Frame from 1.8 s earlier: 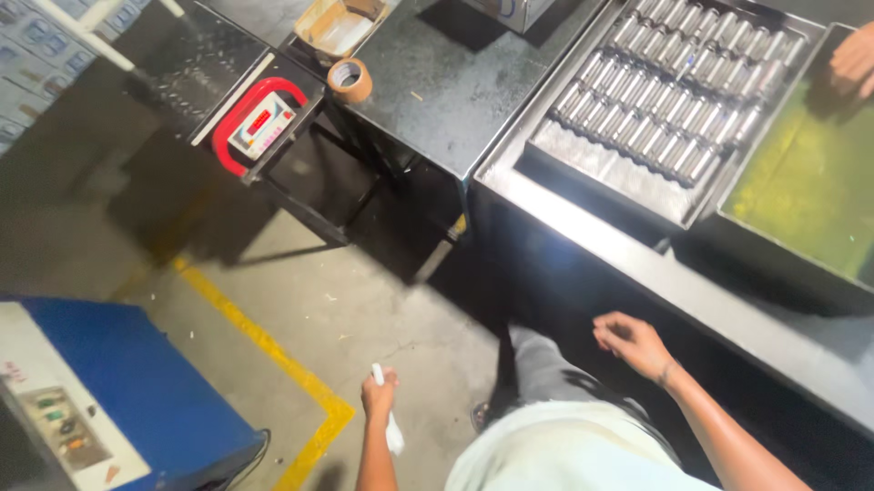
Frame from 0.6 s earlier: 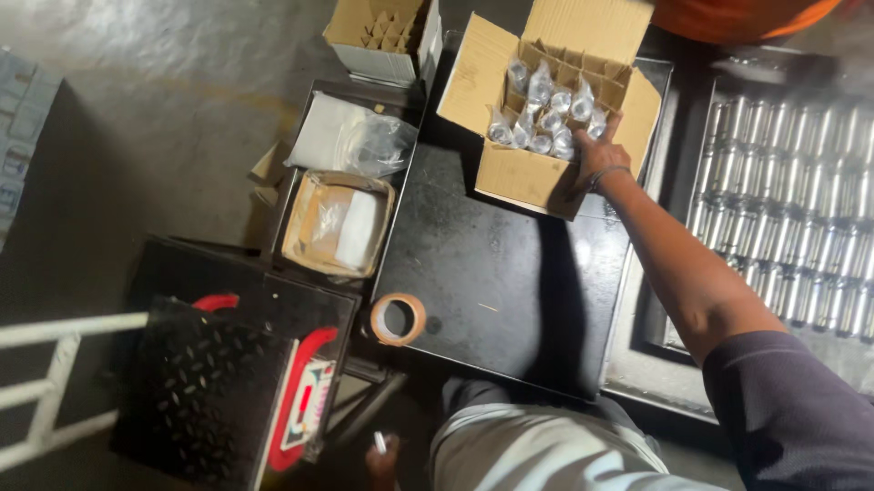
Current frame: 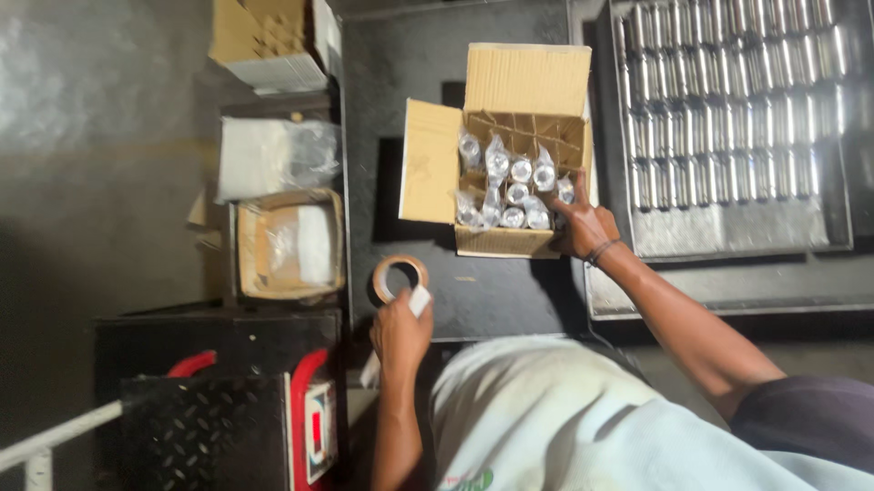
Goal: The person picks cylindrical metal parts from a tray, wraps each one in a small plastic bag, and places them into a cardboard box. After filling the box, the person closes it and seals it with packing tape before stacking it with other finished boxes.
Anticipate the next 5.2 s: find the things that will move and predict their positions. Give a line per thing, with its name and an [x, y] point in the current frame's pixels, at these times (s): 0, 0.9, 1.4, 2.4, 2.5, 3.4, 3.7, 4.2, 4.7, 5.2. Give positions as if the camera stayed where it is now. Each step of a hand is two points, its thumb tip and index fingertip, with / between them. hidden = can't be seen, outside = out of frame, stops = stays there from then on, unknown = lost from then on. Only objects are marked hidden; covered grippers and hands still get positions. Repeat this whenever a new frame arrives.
open cardboard box with dividers: [519, 170] [559, 280] [558, 270] [562, 269] [564, 271] stops
folded bunch of plastic bags: [399, 327] [492, 337] [486, 322] [486, 323] [493, 321] [487, 324] [490, 324] [489, 328] [486, 326] [515, 348]
left hand: [430, 302]/[414, 305] [524, 344]/[494, 310] [510, 306]/[516, 294] [512, 308]/[515, 296] [509, 306]/[513, 298] [517, 303]/[510, 284] [515, 305]/[508, 297] [515, 303]/[509, 302] [512, 303]/[505, 296] [509, 317]/[511, 303]
right hand: [556, 249]/[553, 203] [617, 351]/[605, 306] [610, 350]/[604, 298] [615, 338]/[605, 294] [615, 320]/[610, 288] [520, 278]/[501, 251] [520, 279]/[519, 255] [512, 281]/[518, 260] [507, 272]/[505, 258] [559, 322]/[563, 308]

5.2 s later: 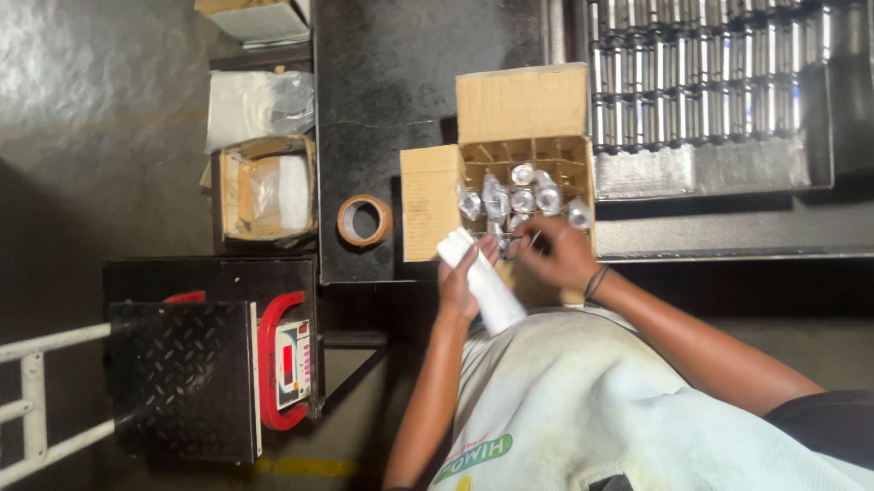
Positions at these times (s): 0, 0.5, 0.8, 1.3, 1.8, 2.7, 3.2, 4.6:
folded bunch of plastic bags: [481, 280] [580, 255] [569, 247] [555, 246] [574, 251] [462, 305] [471, 291] [501, 264]
metal cylinder part: [699, 115] [699, 115] [699, 115] [694, 116] [692, 162] [504, 225] hidden hidden
small clear plastic bag: hidden hidden [636, 245] [588, 226] [603, 226] [496, 219] hidden hidden
left hand: [475, 248]/[479, 237] [570, 219]/[575, 210] [607, 220]/[594, 224] [577, 243]/[564, 257] [595, 244]/[577, 252] [447, 264]/[451, 271] [470, 258]/[479, 250] [483, 232]/[491, 219]
right hand: [516, 245]/[522, 234] [595, 238]/[603, 230] [643, 234]/[646, 223] [683, 131]/[687, 87] [676, 177]/[696, 191] [505, 237]/[498, 218] [497, 239]/[493, 214] [520, 217]/[524, 221]

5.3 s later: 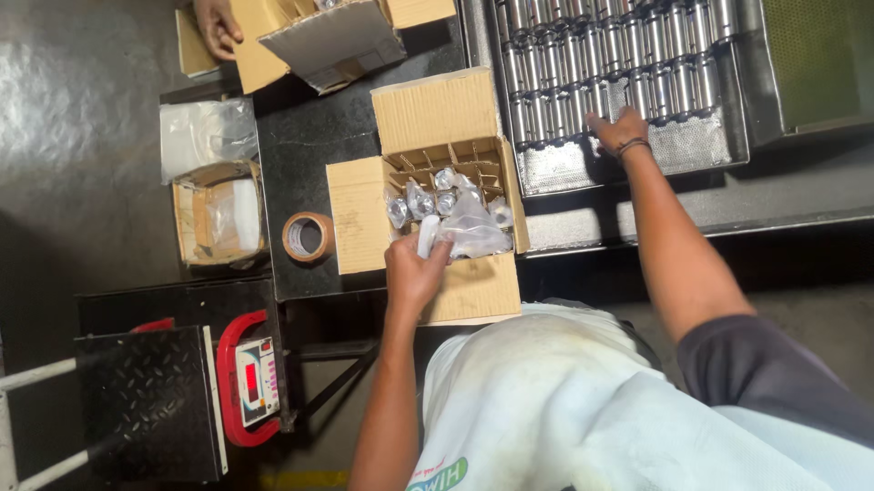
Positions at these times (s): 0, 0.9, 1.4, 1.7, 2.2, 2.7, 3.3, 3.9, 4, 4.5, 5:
folded bunch of plastic bags: [427, 239] [497, 239] [409, 295] [410, 294] [447, 261] [436, 227] [465, 228] [416, 274] [410, 262] [397, 295] [421, 281]
metal cylinder part: [601, 109] [496, 221] [420, 234] hidden hidden hidden hidden hidden hidden hidden hidden
metal cylinder part: [580, 112] [580, 112] [580, 112] [580, 112] [580, 112] [578, 117] [499, 213] [442, 214] [422, 215] [439, 180] [401, 178]
small clear plastic bag: [471, 229] [449, 211] [418, 238] hidden hidden hidden hidden hidden hidden hidden hidden
small clear plastic bag: hidden hidden hidden hidden [487, 222] [477, 220] [451, 201] [388, 223] [368, 211] [423, 165] [399, 181]
left hand: [449, 235]/[443, 249] [495, 228]/[497, 216] [388, 254]/[395, 261] [399, 267]/[411, 257] [454, 211]/[459, 210] [458, 220]/[454, 225] [481, 216]/[483, 217] [436, 253]/[432, 246] [429, 246]/[429, 238] [377, 252]/[385, 258] [417, 259]/[428, 247]
right hand: [583, 113]/[616, 103] [508, 238]/[509, 219] [427, 238]/[408, 221] [426, 230]/[433, 205] [487, 208]/[492, 213] [556, 140]/[587, 120] [517, 226]/[514, 204] [467, 201]/[474, 202] [458, 213]/[458, 205] [444, 161]/[424, 166] [403, 181]/[403, 165]

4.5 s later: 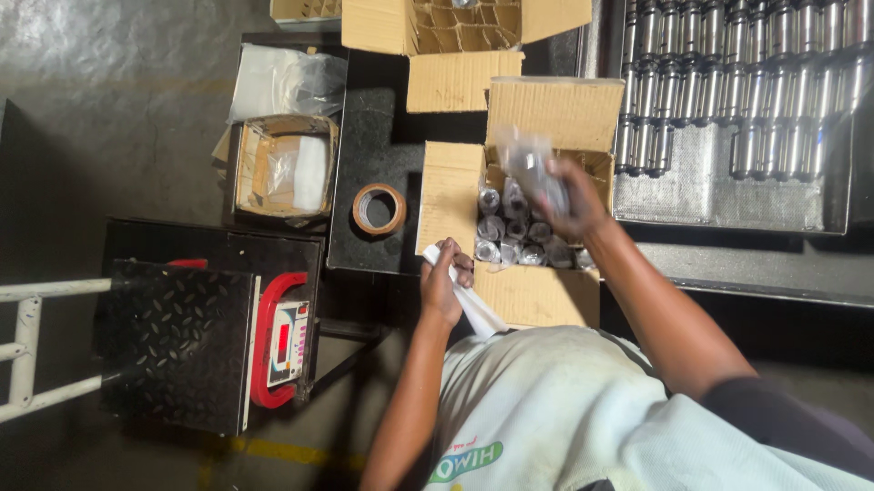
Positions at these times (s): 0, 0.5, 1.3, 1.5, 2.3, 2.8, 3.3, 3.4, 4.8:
folded bunch of plastic bags: [462, 289] [491, 281] [558, 251] [498, 242] [522, 229] [532, 265] [473, 290] [468, 291] [555, 231]
metal cylinder part: [541, 184] [492, 173] [495, 180] stops
metal cylinder part: [661, 149] [661, 149] [661, 149] [661, 149] [579, 239] [563, 231] [522, 178] stops
small clear plastic bag: [530, 166] [490, 176] stops
small clear plastic bag: hidden hidden [574, 247] [541, 220] [539, 219] [557, 231] [514, 175] [516, 177] hidden
left hand: [452, 242]/[456, 249] [493, 258]/[503, 248] [573, 237]/[567, 236] [528, 232]/[515, 232] [536, 215]/[530, 223] [554, 235]/[567, 237] [466, 247]/[470, 253] [463, 248]/[466, 254] [580, 234]/[574, 232]
right hand: [548, 166]/[520, 167] [489, 177]/[493, 161] [579, 260]/[570, 228] [616, 211]/[626, 181] [602, 241]/[596, 253] [579, 228]/[579, 204] [516, 186]/[518, 166] [515, 182]/[520, 168] [587, 237]/[582, 205]

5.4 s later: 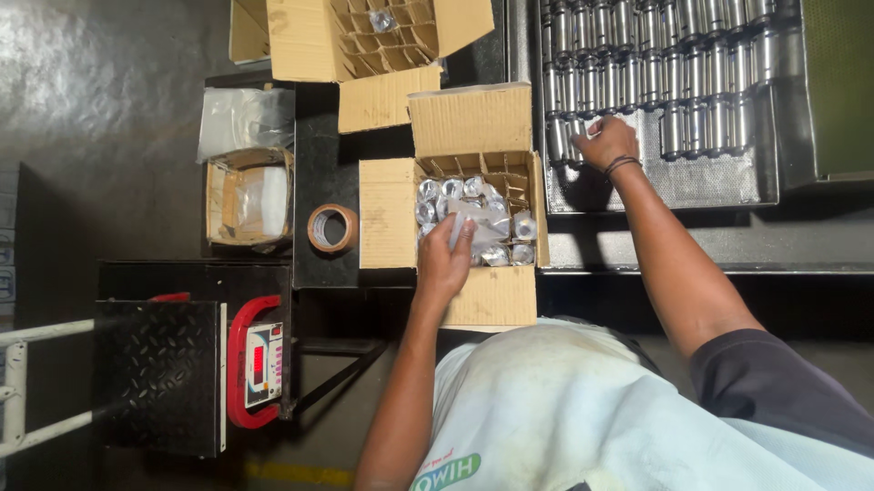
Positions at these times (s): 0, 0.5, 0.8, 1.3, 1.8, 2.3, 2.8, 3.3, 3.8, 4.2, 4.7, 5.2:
folded bunch of plastic bags: [456, 232] [459, 227] [464, 217] [467, 258] [443, 266] [420, 267] [415, 296] [428, 266] [476, 249] hidden hidden hidden
metal cylinder part: [576, 140] [578, 146] [554, 222] [488, 230] [468, 246] [443, 257] [433, 176] [427, 168] stops
metal cylinder part: [557, 140] [557, 140] [557, 140] [557, 140] [557, 140] [557, 140] [557, 140] [557, 140] [557, 140] [571, 141] [550, 198] [499, 258]
small clear plastic bag: [481, 222] [485, 212] [482, 200] [442, 244] [448, 243] [448, 247] [442, 178] hidden hidden hidden hidden hidden
small clear plastic bag: hidden hidden hidden hidden hidden hidden hidden hidden [486, 264] [466, 232] [482, 217] [489, 270]
left hand: [468, 225]/[463, 223] [474, 217]/[469, 228] [477, 210]/[473, 223] [489, 235]/[500, 232] [467, 230]/[477, 246] [415, 221]/[424, 227] [402, 250]/[409, 261] [412, 234]/[412, 231] [490, 229]/[493, 232] [449, 235]/[440, 251] [470, 223]/[462, 240] [493, 250]/[496, 261]
right hand: [565, 138]/[588, 136] [568, 154]/[589, 172] [583, 215]/[558, 229] [508, 233]/[500, 209] [484, 237]/[474, 242] [456, 236]/[442, 229] [428, 174]/[436, 163] [430, 222]/[436, 206] [480, 255]/[471, 226] [562, 163]/[589, 150] [583, 190]/[564, 214] [501, 266]/[494, 255]

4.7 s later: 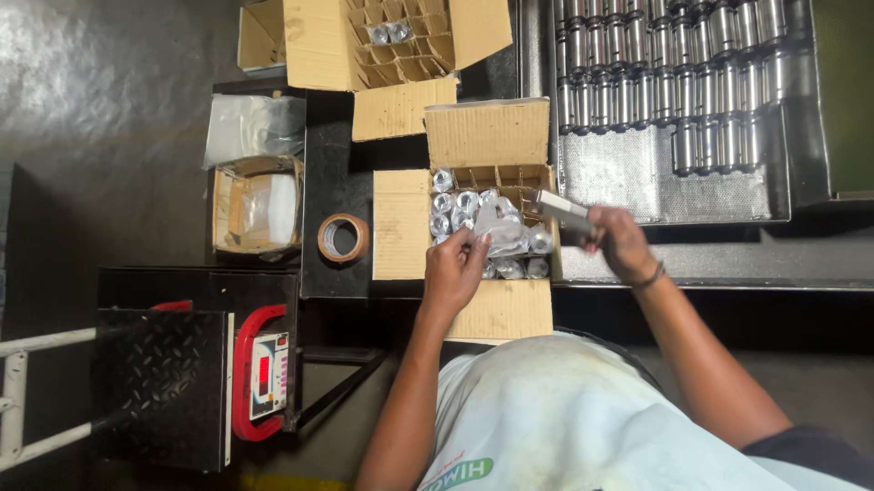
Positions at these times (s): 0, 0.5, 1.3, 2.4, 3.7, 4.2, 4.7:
flat stack of plastic bags: [281, 207] [281, 207] [281, 207] [296, 203] [372, 204] [491, 246] [538, 293]
metal cylinder part: [567, 213] [514, 272] [503, 229] [463, 181] stops
small clear plastic bag: [500, 232] [505, 284] [483, 212] [463, 181] stops
left hand: [486, 237]/[477, 253] [509, 264]/[511, 275] [434, 245]/[444, 260] [306, 213]/[279, 209] [370, 220]/[373, 216] [486, 262]/[481, 247] [482, 294]/[504, 250]
right hand: [599, 205]/[578, 228] [514, 280]/[507, 268] [499, 214]/[503, 197] [499, 230]/[503, 212] [449, 265]/[444, 225] [530, 250]/[526, 227] [584, 305]/[552, 237]

